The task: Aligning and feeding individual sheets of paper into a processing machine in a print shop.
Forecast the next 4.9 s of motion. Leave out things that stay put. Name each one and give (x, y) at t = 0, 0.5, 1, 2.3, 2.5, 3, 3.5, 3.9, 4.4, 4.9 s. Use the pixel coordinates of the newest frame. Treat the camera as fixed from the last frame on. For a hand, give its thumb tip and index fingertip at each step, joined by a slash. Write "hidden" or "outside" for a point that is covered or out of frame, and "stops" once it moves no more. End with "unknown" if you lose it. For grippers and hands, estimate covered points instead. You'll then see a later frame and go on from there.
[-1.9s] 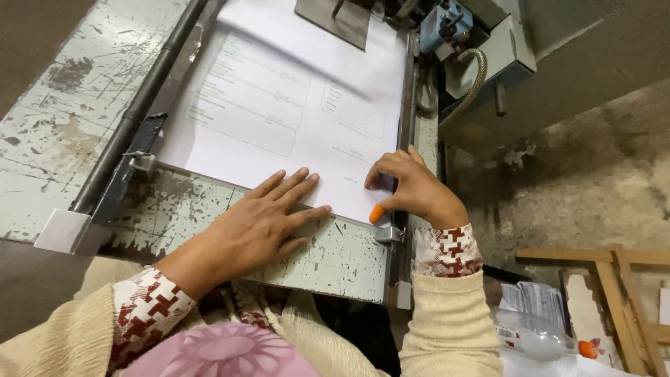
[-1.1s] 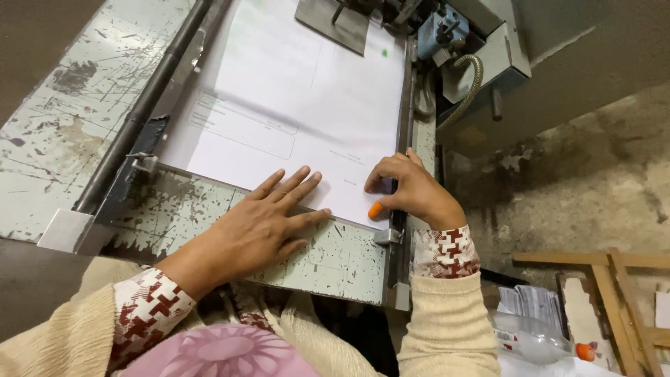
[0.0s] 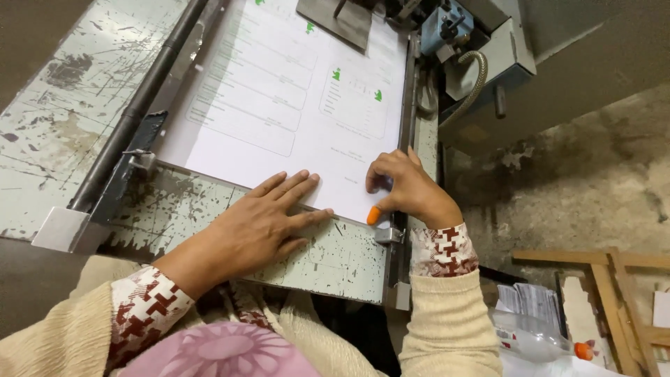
right hand: (366, 220)/(371, 192) (365, 206)/(372, 194) (365, 218)/(371, 191) (366, 211)/(370, 186) (367, 223)/(369, 188) (365, 207)/(372, 194) (367, 207)/(371, 188) (365, 211)/(368, 186) (368, 203)/(370, 190) (368, 220)/(371, 184)

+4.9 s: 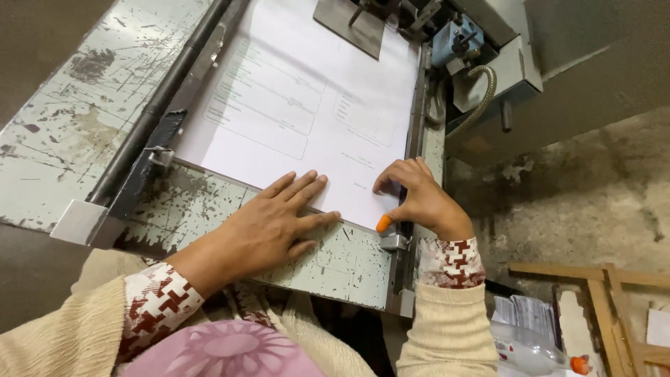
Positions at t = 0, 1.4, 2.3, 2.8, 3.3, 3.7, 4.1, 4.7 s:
right hand: (376, 227)/(380, 192) (375, 206)/(381, 196) (373, 210)/(380, 192) (370, 222)/(378, 194) (375, 211)/(380, 196) (363, 220)/(373, 196) (369, 214)/(372, 196) (380, 206)/(383, 199)

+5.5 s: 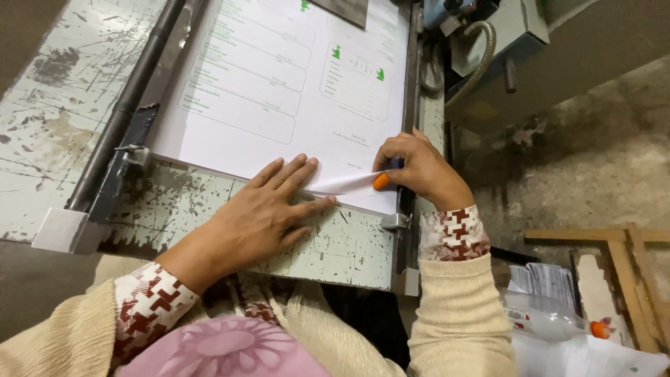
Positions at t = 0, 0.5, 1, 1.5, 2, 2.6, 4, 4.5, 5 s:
right hand: (376, 183)/(379, 177) (376, 209)/(378, 177) (375, 194)/(375, 175) (371, 195)/(378, 178) (373, 208)/(377, 175) (372, 200)/(374, 176) (375, 183)/(378, 181) (370, 187)/(376, 179) (372, 210)/(373, 172)

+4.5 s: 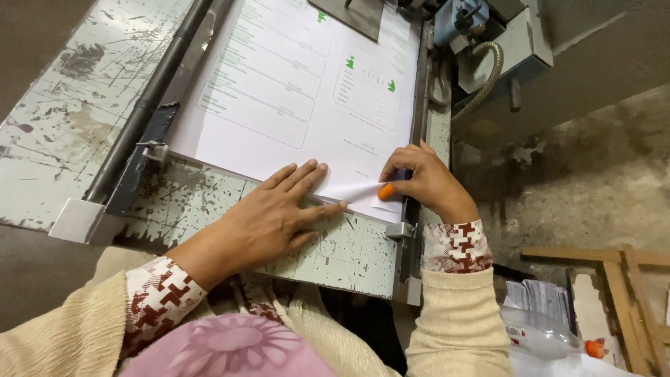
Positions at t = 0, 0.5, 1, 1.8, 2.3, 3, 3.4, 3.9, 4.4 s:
right hand: (378, 194)/(385, 187) (379, 218)/(381, 180) (381, 198)/(386, 189) (380, 196)/(384, 189) (378, 196)/(385, 187) (380, 207)/(384, 184) (379, 197)/(383, 185) (377, 192)/(385, 183) (374, 211)/(381, 182)

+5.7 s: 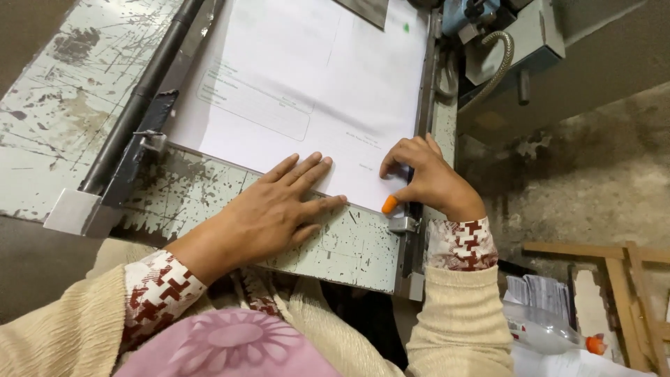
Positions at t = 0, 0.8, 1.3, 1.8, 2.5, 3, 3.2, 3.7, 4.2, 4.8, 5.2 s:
right hand: (382, 211)/(386, 180) (380, 206)/(386, 180) (378, 187)/(385, 178) (375, 207)/(383, 177) (375, 209)/(383, 177) (375, 188)/(381, 179) (377, 207)/(382, 178) (376, 189)/(382, 182) (373, 201)/(383, 181) stops

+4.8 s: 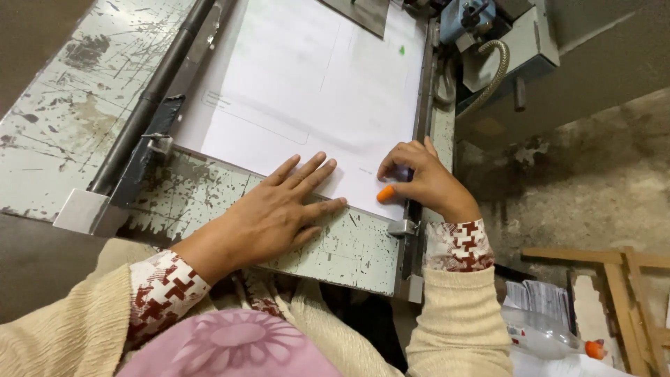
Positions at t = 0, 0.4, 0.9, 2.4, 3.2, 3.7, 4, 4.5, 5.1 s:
white paper sheets with green print: (314, 91) (312, 91) (312, 90) (311, 90) (329, 90) stops
right hand: (377, 197)/(383, 183) (376, 201)/(383, 184) (377, 211)/(382, 180) (373, 184)/(382, 180) (379, 194)/(429, 127) (372, 190)/(427, 125) (377, 188)/(424, 126) stops

